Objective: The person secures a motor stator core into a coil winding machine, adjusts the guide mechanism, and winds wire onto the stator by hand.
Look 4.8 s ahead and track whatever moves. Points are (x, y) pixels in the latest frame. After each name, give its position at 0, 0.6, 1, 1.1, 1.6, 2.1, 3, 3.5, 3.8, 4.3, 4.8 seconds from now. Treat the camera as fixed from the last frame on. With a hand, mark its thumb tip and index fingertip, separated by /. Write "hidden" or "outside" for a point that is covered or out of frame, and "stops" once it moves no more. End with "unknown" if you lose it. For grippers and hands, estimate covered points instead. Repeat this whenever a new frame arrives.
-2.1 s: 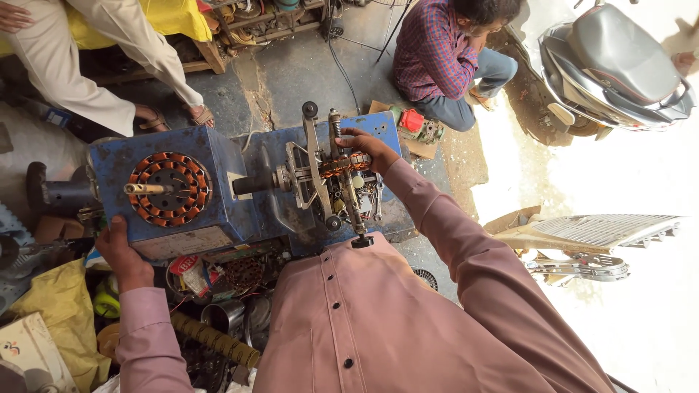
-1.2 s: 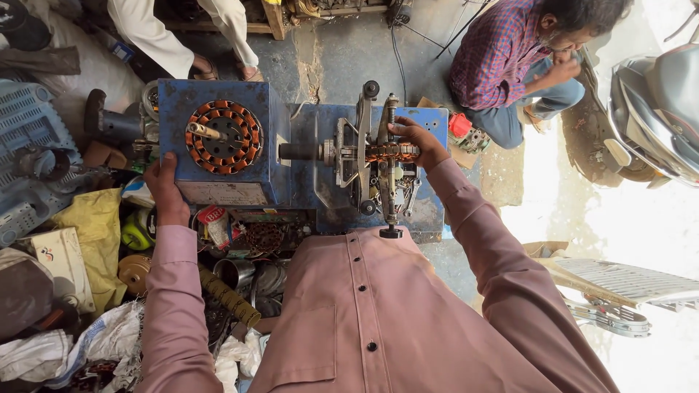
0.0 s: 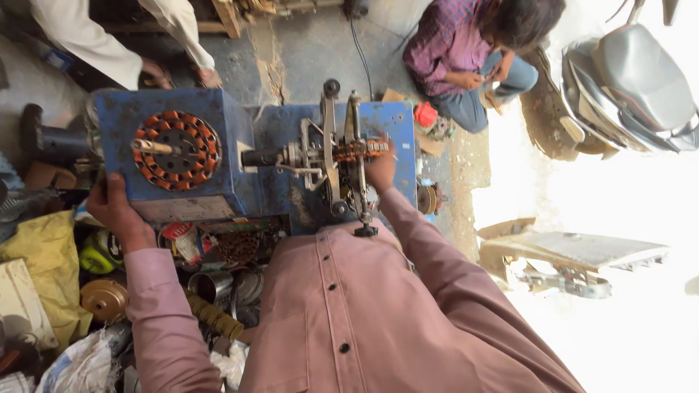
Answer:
copper-wound stator core: (362, 150) (381, 150) (378, 142) (380, 141) (385, 133) (386, 135) (383, 146) stops
thin copper wire: hidden hidden hidden hidden hidden hidden (384, 162) (380, 148) (370, 147) (368, 122) (350, 124)
left hand: (114, 175)/(114, 168) (196, 200)/(191, 200) (352, 148)/(349, 144) (352, 151)/(348, 150) (367, 137)/(360, 140) (377, 128)/(368, 128) (376, 156)/(373, 161) (383, 134)/(375, 131) (370, 134)/(361, 129) (363, 124)/(358, 118) (348, 126)/(341, 132)
right hand: (366, 151)/(383, 132) (393, 161)/(402, 140) (384, 150)/(390, 134) (382, 150)/(391, 132) (378, 149)/(392, 127) (383, 143)/(383, 134) (384, 171)/(386, 164) (383, 161)/(378, 159) (376, 160)/(375, 163) (374, 129)/(378, 120) (355, 118)/(353, 119)

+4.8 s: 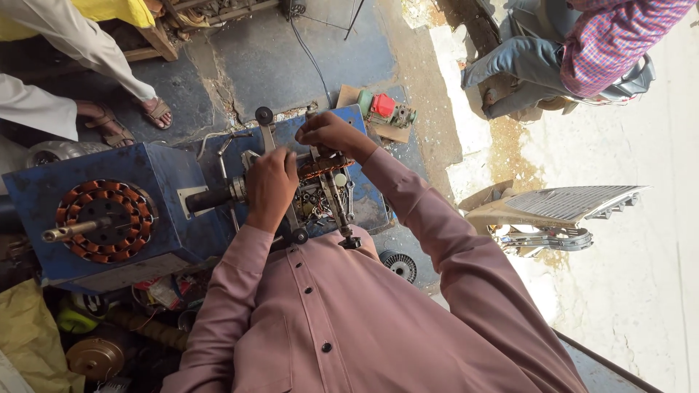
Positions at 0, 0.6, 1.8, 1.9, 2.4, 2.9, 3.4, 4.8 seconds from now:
thin copper wire: (297, 147) (299, 124) (313, 114) (320, 114) (321, 113) (334, 123) (336, 129) (335, 135)
left hand: (294, 152)/(288, 159) (293, 123)/(290, 118) (311, 130)/(302, 117) (323, 128)/(311, 113) (315, 114)/(309, 117) (345, 140)/(339, 143) (344, 148)/(340, 150) (335, 148)/(332, 149)
right hand: (303, 139)/(301, 139) (304, 121)/(322, 124) (324, 109)/(338, 119) (327, 103)/(341, 117) (330, 101)/(343, 117) (333, 108)/(331, 112) (334, 113)/(329, 113) (346, 110)/(328, 99)

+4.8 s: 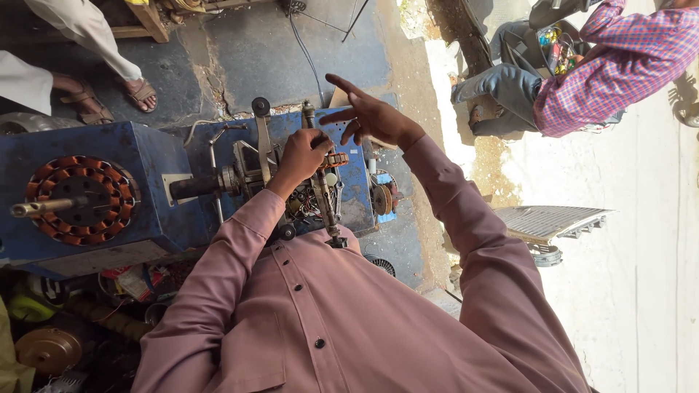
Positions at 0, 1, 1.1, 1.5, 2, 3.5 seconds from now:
thin copper wire: (332, 129) (329, 131) (329, 133) (335, 129) (338, 133) (335, 166)
left hand: (331, 142)/(327, 143) (329, 143)/(326, 144) (330, 143)/(326, 145) (337, 142)/(334, 144) (335, 143)/(332, 143) (322, 156)/(321, 148)
right hand: (347, 104)/(328, 91) (338, 119)/(323, 96) (337, 127)/(319, 105) (346, 121)/(328, 90) (342, 130)/(341, 125) (348, 178)/(349, 183)

